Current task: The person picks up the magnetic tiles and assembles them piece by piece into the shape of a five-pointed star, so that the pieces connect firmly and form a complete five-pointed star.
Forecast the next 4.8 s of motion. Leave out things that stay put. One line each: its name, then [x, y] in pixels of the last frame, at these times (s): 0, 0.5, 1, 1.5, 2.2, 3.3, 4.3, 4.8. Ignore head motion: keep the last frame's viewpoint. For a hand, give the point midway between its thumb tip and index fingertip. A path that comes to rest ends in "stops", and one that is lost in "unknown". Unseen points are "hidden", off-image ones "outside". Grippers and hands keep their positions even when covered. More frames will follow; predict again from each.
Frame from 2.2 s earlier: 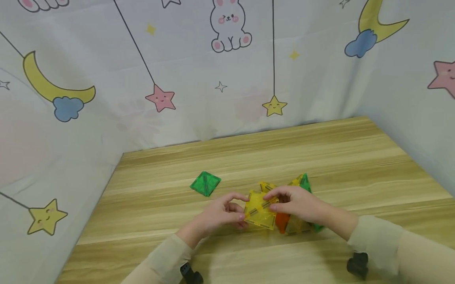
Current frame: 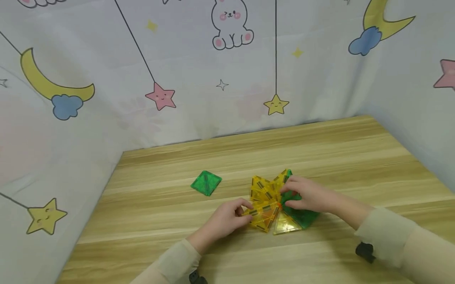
left hand: [249, 212] [248, 212] [249, 188] [254, 182] [254, 183] [253, 184] [262, 183] [261, 185]
right hand: [279, 199] [289, 206] [297, 210] [303, 208] [301, 197] [304, 193] [304, 192] [298, 198]

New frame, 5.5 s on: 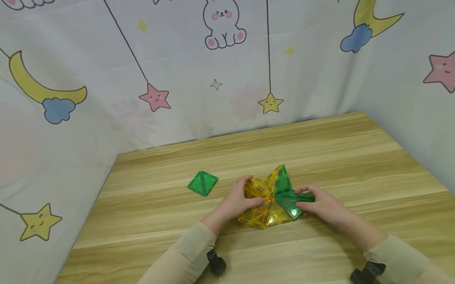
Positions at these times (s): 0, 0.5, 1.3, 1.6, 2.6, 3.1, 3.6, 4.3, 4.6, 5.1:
green diamond magnetic tile pair: [203, 183] [203, 183] [205, 182] [204, 182] [216, 224] [222, 238] [237, 250] [249, 254] [251, 252] [259, 239]
left hand: [254, 185] [250, 183] [208, 176] [203, 178] [214, 218] [216, 232] [224, 243] [233, 250] [236, 248] [241, 231]
right hand: [289, 197] [289, 196] [297, 192] [299, 192] [276, 210] [268, 231] [260, 243] [258, 249] [259, 246] [268, 231]

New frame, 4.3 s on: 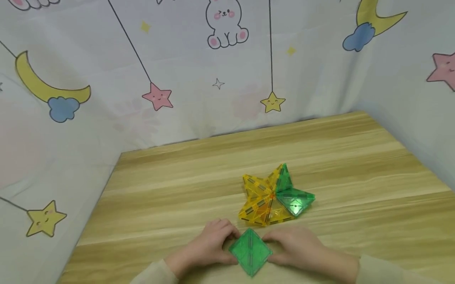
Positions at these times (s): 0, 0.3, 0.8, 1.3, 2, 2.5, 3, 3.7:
green diamond magnetic tile pair: [251, 252] [252, 250] [261, 236] [282, 223] [284, 218] stops
left hand: [235, 248] [237, 246] [243, 230] [264, 217] [269, 212] [269, 210] [257, 202] [243, 205]
right hand: [259, 247] [260, 244] [269, 229] [286, 217] [286, 213] [286, 212] [289, 201] [300, 192]

